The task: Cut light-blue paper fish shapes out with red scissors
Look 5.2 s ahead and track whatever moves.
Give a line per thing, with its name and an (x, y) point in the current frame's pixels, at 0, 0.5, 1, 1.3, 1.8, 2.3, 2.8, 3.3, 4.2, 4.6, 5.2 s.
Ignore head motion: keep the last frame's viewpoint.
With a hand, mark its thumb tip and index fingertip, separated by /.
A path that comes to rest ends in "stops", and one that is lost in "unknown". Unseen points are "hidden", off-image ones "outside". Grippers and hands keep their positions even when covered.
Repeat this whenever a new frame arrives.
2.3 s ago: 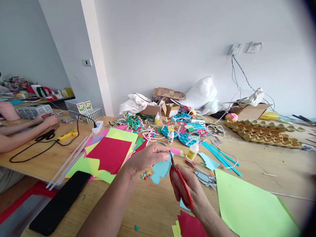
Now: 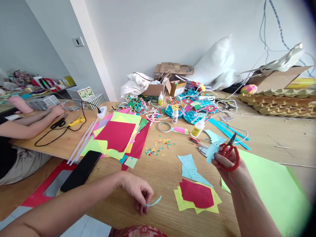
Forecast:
red-handled scissors: (229, 152) (246, 154) (242, 155) (244, 155) (238, 154) (235, 154) (232, 150) (221, 128) (214, 125) (209, 123) (187, 148)
light-blue paper fish cutout: (213, 151) (227, 150) (223, 149) (225, 149) (220, 149) (218, 149) (211, 144) (187, 133) (173, 125) (176, 121) (160, 115)
thin light-blue paper scrap: (155, 202) (161, 147) hidden hidden hidden hidden hidden hidden hidden hidden hidden
left hand: (149, 211)/(145, 204) (158, 156)/(156, 156) (177, 138)/(178, 140) (185, 142)/(184, 138) unknown
right hand: (213, 153)/(219, 150) (227, 151)/(234, 150) (224, 150)/(232, 151) (227, 150)/(235, 151) (223, 150)/(229, 151) (220, 150)/(225, 151) (213, 144)/(220, 145) (201, 127)/(207, 127) (196, 122)/(201, 123) (191, 120)/(198, 121) (178, 138)/(183, 151)

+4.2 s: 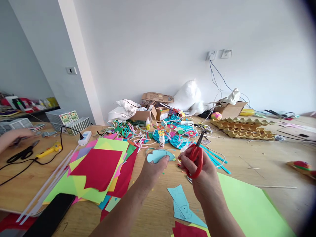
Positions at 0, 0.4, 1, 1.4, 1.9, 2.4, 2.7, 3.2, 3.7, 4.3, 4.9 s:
red-handled scissors: (195, 157) (190, 156) (175, 183) (179, 185) (181, 185) (182, 186) (181, 185) (183, 187) (182, 188) (180, 186) (182, 190)
light-blue paper fish cutout: (160, 156) (162, 153) (147, 148) (148, 148) (148, 148) (148, 149) (148, 149) (149, 149) (149, 150) (151, 147) (152, 150)
left hand: (168, 156)/(164, 162) (170, 156)/(166, 166) (159, 148)/(162, 153) (162, 150)/(164, 156) (163, 155)/(165, 159) (162, 156)/(165, 162) (162, 157)/(165, 161) (161, 160)/(165, 164) (161, 161)/(165, 165) (162, 154)/(164, 162) (160, 161)/(162, 167)
right hand: (179, 155)/(184, 155) (175, 153)/(181, 153) (165, 173)/(171, 187) (167, 175)/(174, 189) (170, 177)/(178, 192) (169, 178)/(178, 193) (169, 180)/(179, 193) (169, 181)/(182, 195) (170, 182)/(183, 197) (170, 181)/(181, 195) (170, 184)/(184, 199)

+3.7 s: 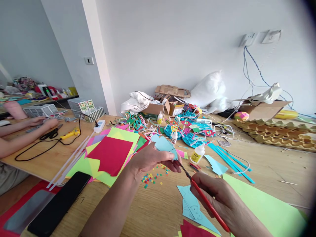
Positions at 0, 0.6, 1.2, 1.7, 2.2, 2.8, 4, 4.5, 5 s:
red-handled scissors: (199, 190) (197, 188) (199, 192) (199, 194) (199, 195) (198, 194) (211, 174) (218, 172) (202, 174)
light-blue paper fish cutout: (164, 145) (167, 142) (167, 145) (168, 147) (168, 147) (168, 147) (181, 156) (174, 149) (156, 137)
left hand: (178, 158)/(181, 163) (179, 151)/(180, 160) (176, 158)/(177, 164) (175, 161)/(177, 168) (174, 162)/(177, 168) (176, 160)/(177, 167) (191, 166)/(183, 171) (185, 155)/(183, 167) (168, 144)/(168, 152)
right hand: (185, 181)/(199, 199) (185, 180)/(196, 197) (185, 184)/(200, 202) (185, 186)/(201, 204) (186, 187)/(201, 205) (186, 189)/(203, 204) (192, 171)/(198, 170) (198, 168)/(205, 167) (183, 174)/(189, 169)

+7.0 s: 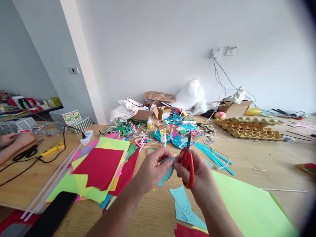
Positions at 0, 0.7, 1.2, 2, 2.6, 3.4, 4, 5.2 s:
red-handled scissors: (188, 163) (180, 188) (178, 183) (178, 183) (177, 184) (184, 183) (192, 189) (192, 191)
light-blue paper fish cutout: (167, 171) (163, 172) (162, 170) (162, 170) (158, 171) (156, 173) (148, 163) (143, 169)
left hand: (175, 159)/(172, 163) (171, 157)/(168, 163) (169, 155)/(166, 161) (169, 156)/(166, 162) (166, 156)/(164, 162) (167, 161)/(166, 165) (146, 156)/(144, 155) (138, 168)/(143, 160)
right hand: (172, 161)/(178, 160) (172, 176)/(173, 191) (170, 171)/(171, 187) (170, 171)/(172, 187) (168, 173)/(172, 188) (174, 175)/(182, 189) (183, 180)/(187, 195) (184, 187)/(188, 190)

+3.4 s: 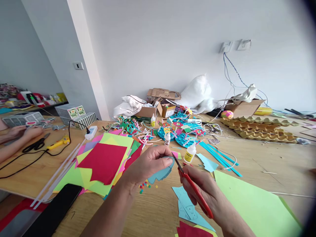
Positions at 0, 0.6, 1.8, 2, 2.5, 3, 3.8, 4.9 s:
red-handled scissors: (190, 183) (198, 189) (196, 190) (192, 191) (191, 190) (190, 190) (191, 190) (208, 185)
light-blue paper fish cutout: (161, 172) (153, 160) (146, 166) (140, 159) (130, 151) (135, 154) (113, 159) (114, 159)
left hand: (173, 159)/(172, 164) (151, 153)/(149, 153) (142, 165)/(147, 157) (135, 160)/(140, 155) (124, 151)/(128, 149) (130, 157)/(132, 156) (116, 161)/(115, 158) (184, 198)/(191, 189)
right hand: (180, 174)/(188, 189) (189, 180)/(192, 195) (189, 186)/(192, 190) (186, 187)/(189, 192) (185, 187)/(188, 192) (185, 188)/(188, 193) (186, 188)/(190, 193) (198, 180)/(201, 184)

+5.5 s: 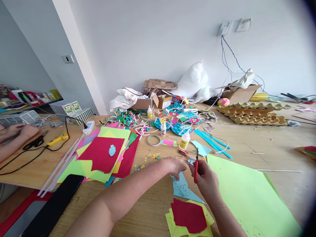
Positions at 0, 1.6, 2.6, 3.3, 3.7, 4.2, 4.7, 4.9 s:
red-handled scissors: (196, 167) (191, 169) (199, 146) (188, 147) (172, 164) stops
light-blue paper piece with fish outline: (181, 184) (179, 179) (172, 148) (153, 135) (141, 130) stops
left hand: (177, 179)/(180, 175) (170, 178)/(174, 173) (181, 155)/(176, 159) (166, 141)/(161, 150) (157, 134)/(156, 143) (161, 137)/(161, 145) stops
right hand: (189, 164)/(192, 166) (183, 172)/(188, 172) (182, 147)/(189, 142) (172, 143)/(176, 143) (164, 156)/(167, 170) (164, 156)/(166, 170) (165, 157)/(167, 173) (165, 156)/(168, 172)

